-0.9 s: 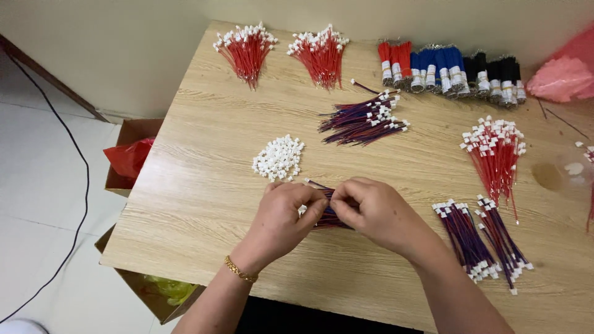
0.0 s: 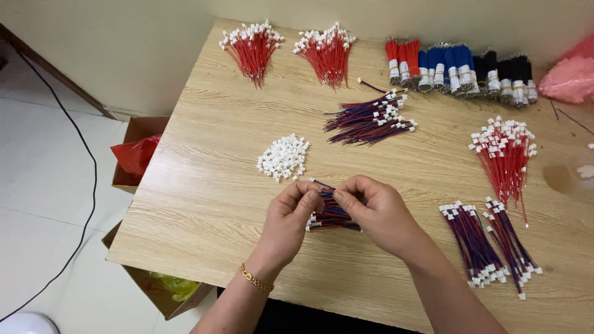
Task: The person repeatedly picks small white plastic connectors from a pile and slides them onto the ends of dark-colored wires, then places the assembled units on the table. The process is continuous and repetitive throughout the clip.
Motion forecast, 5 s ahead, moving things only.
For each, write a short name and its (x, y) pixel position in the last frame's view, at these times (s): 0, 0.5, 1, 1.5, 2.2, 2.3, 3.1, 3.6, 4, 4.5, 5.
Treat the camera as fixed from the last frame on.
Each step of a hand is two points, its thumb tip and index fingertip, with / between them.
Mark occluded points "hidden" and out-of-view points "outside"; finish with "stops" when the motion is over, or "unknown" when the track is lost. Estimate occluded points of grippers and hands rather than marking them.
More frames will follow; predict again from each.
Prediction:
dark blue and red wire pair: (331, 192) (318, 218) (327, 190) (326, 194) (328, 205) stops
left hand: (318, 192)/(323, 193) (310, 220)/(313, 219) (296, 183)/(294, 175) (296, 180)/(297, 178) (311, 204)/(316, 196) (313, 204)/(318, 195) (313, 204)/(316, 197) (315, 205)/(320, 198) (314, 205)/(318, 197) (315, 204)/(321, 198) (324, 209)/(326, 203)
right hand: (340, 194)/(336, 195) (323, 218)/(323, 223) (333, 196)/(332, 197) (332, 202)/(329, 205) (330, 211)/(334, 215) stops

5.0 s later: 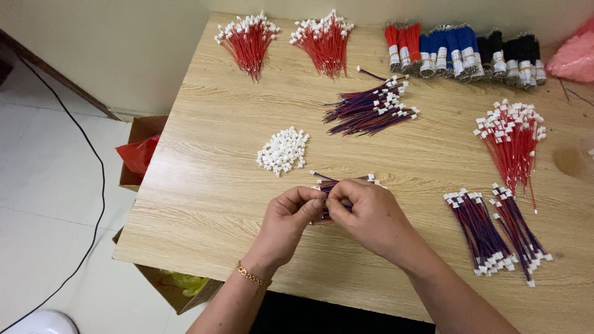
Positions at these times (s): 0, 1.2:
left hand: (325, 202)/(327, 196) (315, 190)/(320, 185)

